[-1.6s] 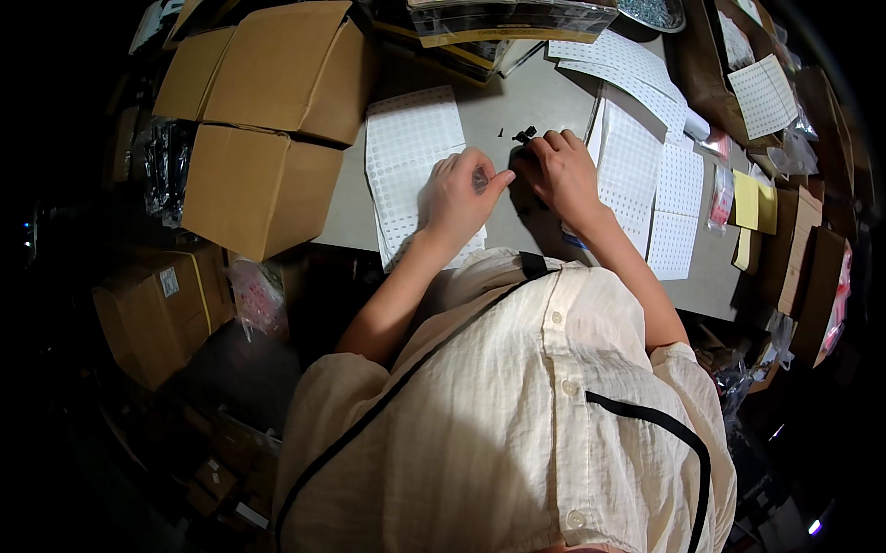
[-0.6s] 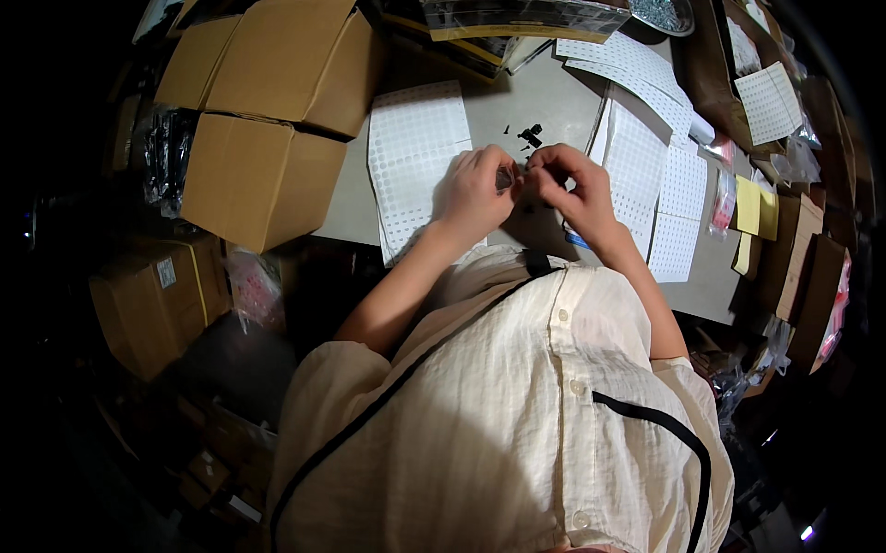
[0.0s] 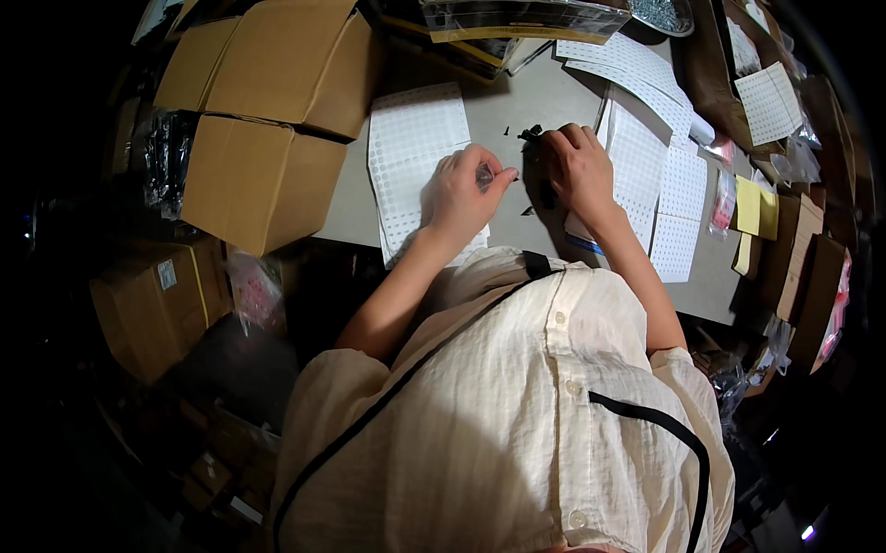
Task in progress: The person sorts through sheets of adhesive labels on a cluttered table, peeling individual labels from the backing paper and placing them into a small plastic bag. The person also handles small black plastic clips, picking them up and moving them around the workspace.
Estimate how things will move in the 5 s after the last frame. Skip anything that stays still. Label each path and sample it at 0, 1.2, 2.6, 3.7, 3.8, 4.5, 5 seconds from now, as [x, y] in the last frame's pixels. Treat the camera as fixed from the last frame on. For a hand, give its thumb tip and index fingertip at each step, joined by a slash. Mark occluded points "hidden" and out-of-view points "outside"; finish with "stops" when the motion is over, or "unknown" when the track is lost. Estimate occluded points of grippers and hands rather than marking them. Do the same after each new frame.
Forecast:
small clear plastic bag: [485, 176] [510, 180] [489, 171] [462, 170] [460, 173] [466, 173] [468, 178]
left hand: [510, 175]/[491, 169] [529, 175]/[517, 164] [514, 170]/[495, 164] [488, 164]/[469, 163] [487, 167]/[468, 165] [495, 168]/[476, 165] [495, 174]/[477, 170]
right hand: [550, 160]/[545, 144] [533, 170]/[531, 159] [526, 151]/[527, 135] [520, 82]/[522, 74] [522, 86]/[523, 79] [521, 142]/[515, 129] [509, 135]/[509, 124]

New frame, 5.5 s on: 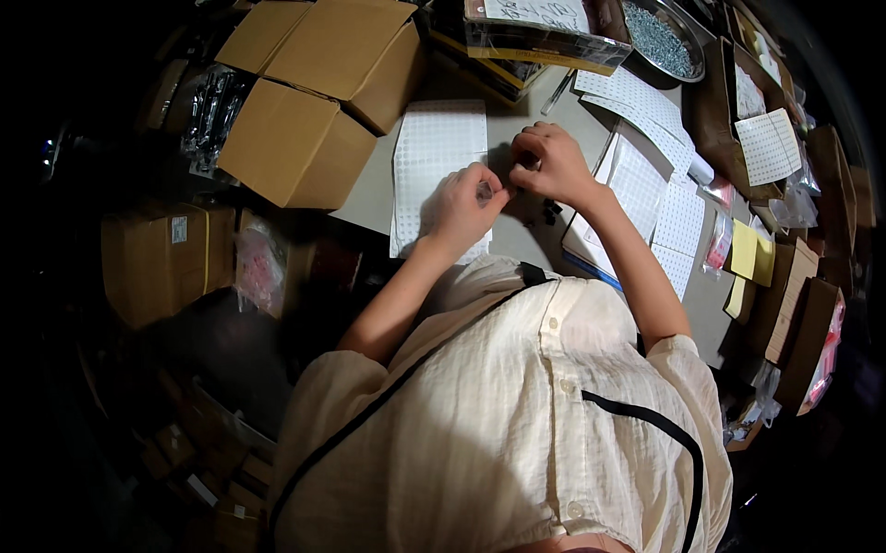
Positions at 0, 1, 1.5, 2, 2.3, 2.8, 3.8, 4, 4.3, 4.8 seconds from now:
small clear plastic bag: [485, 192] [508, 218] [511, 216] [505, 213] [516, 220] [491, 208] [511, 206] [507, 206] [514, 206] [518, 205]
small black plastic clip: hidden [579, 158] [579, 158] [579, 158] [579, 158] [579, 158] [579, 158] [567, 166] [556, 175] hidden
left hand: [507, 192]/[492, 183] [526, 224]/[517, 209] [533, 219]/[519, 209] [528, 219]/[513, 211] [531, 215]/[526, 206] [515, 206]/[499, 203] [533, 209]/[515, 204] [532, 209]/[515, 203] [535, 211]/[521, 203] [538, 207]/[525, 200]
right hand: [521, 173]/[524, 160] [560, 211]/[550, 195] [552, 217]/[542, 195] [553, 213]/[546, 200] [542, 223]/[528, 207] [534, 215]/[533, 190] [580, 164]/[580, 152] [576, 176]/[574, 161] [565, 190]/[557, 178] [570, 160]/[564, 138]

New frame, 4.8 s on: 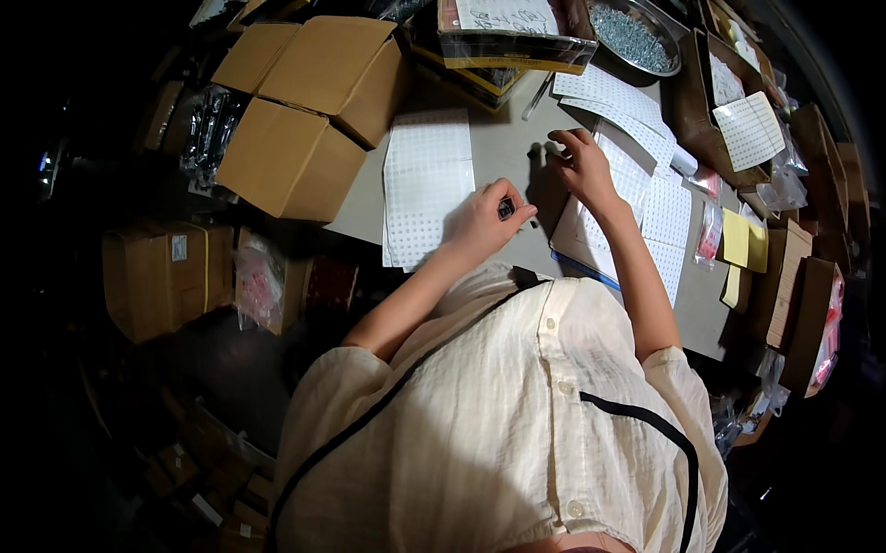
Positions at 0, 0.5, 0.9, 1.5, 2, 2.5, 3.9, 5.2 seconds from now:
small clear plastic bag: [505, 209] [502, 204] [500, 206] [480, 215] [500, 204] [508, 203] [530, 209] [549, 148]
left hand: [525, 210]/[511, 204] [524, 205]/[508, 198] [523, 206]/[511, 201] [506, 211]/[491, 210] [522, 205]/[505, 200] [517, 205]/[513, 194] [529, 193]/[524, 187] [423, 256]/[390, 225]
right hand: [553, 162]/[546, 141] [522, 190]/[516, 182] [545, 203]/[542, 191] [546, 191]/[549, 182] [538, 186]/[538, 172] [533, 213]/[517, 195] [536, 203]/[542, 197] [492, 251]/[491, 225]

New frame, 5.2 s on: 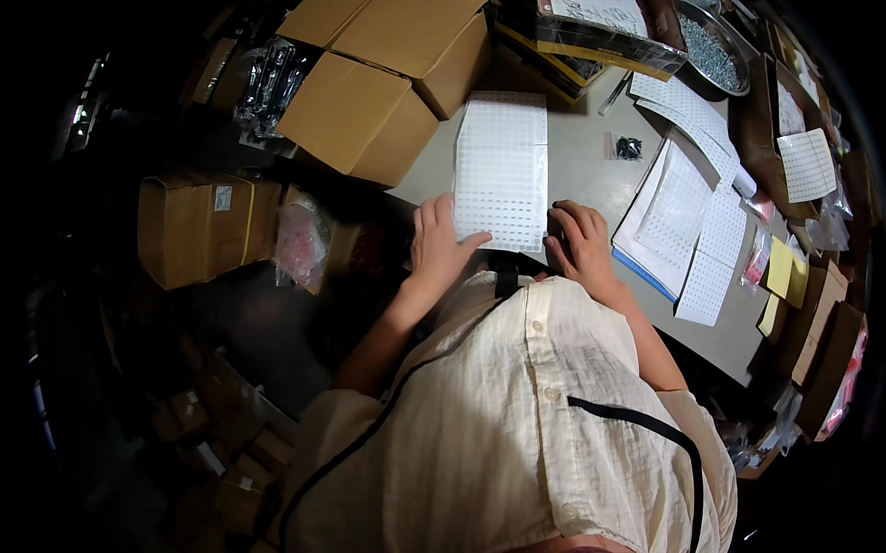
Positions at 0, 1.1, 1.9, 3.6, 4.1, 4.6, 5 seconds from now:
glossy label sheet: [501, 171] [598, 202] [663, 221] stops
translucent label sheet: hidden [489, 168] [547, 224] [630, 223] stops
banded bundle of label sheets: hidden hidden [488, 161] [542, 155] [539, 165] [540, 164] [520, 173]
left hand: [483, 233]/[454, 198] [506, 251]/[506, 206] [520, 269]/[538, 253] [501, 176]/[541, 153] [535, 175]/[563, 164] [535, 170]/[554, 164] [505, 146]/[539, 152]
right hand: [554, 239]/[557, 213] [630, 211]/[644, 189] [595, 227]/[599, 199] [565, 210]/[588, 160] [533, 236]/[561, 171] [546, 240]/[549, 204] [551, 268]/[545, 260]

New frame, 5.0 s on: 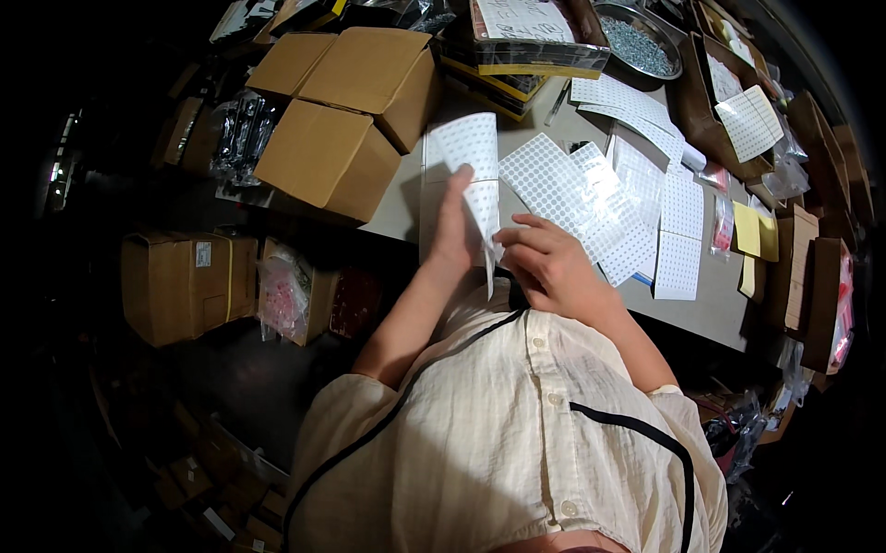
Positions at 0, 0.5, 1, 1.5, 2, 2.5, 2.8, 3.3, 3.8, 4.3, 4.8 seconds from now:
white printed label sheet: hidden [497, 269] [518, 242] [441, 218] [556, 177] [605, 173] stops
banded bundle of label sheets: [479, 191] [484, 205] [485, 244] [454, 150] [459, 182] [536, 188] [529, 170] [532, 173] [522, 180] [523, 182] [518, 198]
left hand: [461, 166]/[494, 170] [471, 172]/[513, 181] [492, 221]/[511, 205] [434, 173]/[446, 157] [425, 171]/[441, 152] [569, 219]/[528, 151] [589, 256]/[567, 176] [589, 252]/[568, 206] [579, 226]/[560, 226] [567, 230]/[561, 230] [552, 246]/[540, 250]
right hand: [523, 271]/[515, 264] [501, 267]/[502, 262] [532, 235]/[517, 236] [589, 236]/[575, 224] [589, 246]/[578, 216] [611, 170]/[542, 162] [614, 178]/[553, 181] [603, 181]/[557, 192] [583, 184]/[536, 189] [581, 186]/[533, 177] [550, 203]/[541, 179]

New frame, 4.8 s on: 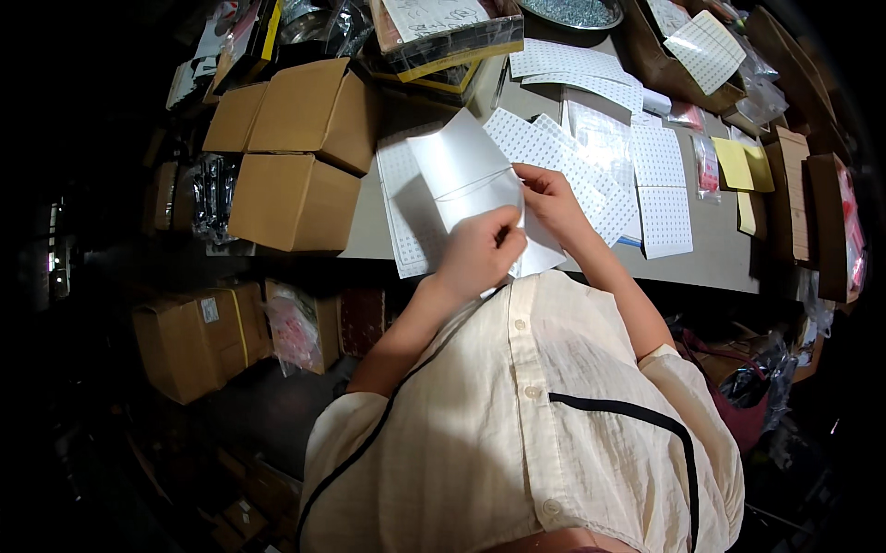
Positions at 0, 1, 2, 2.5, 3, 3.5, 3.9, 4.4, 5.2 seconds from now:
glossy label sheet: [599, 177] [599, 177] [599, 177] [599, 177] [599, 177] [599, 177] [599, 177] [559, 140] [611, 138]
white printed label sheet: [537, 152] [537, 152] [537, 152] [537, 152] [537, 152] [537, 152] [537, 152] [521, 160] [598, 152]
banded bundle of label sheets: [478, 191] [647, 151] [521, 196] [480, 197] [409, 180] [417, 191] stops
left hand: [517, 232]/[506, 239] [496, 210]/[485, 216] [483, 197]/[508, 196] [447, 168]/[474, 167] [389, 177]/[415, 170] [407, 193]/[381, 161] [451, 185]/[429, 150] [473, 211]/[469, 181] [502, 184]/[468, 128]
right hand: [510, 188]/[496, 166] [672, 159]/[676, 147] [554, 158]/[547, 183] [498, 179]/[507, 197] [406, 228]/[417, 211] [459, 199]/[450, 170] [540, 192]/[560, 164] [549, 179]/[560, 169] [607, 171]/[605, 166]

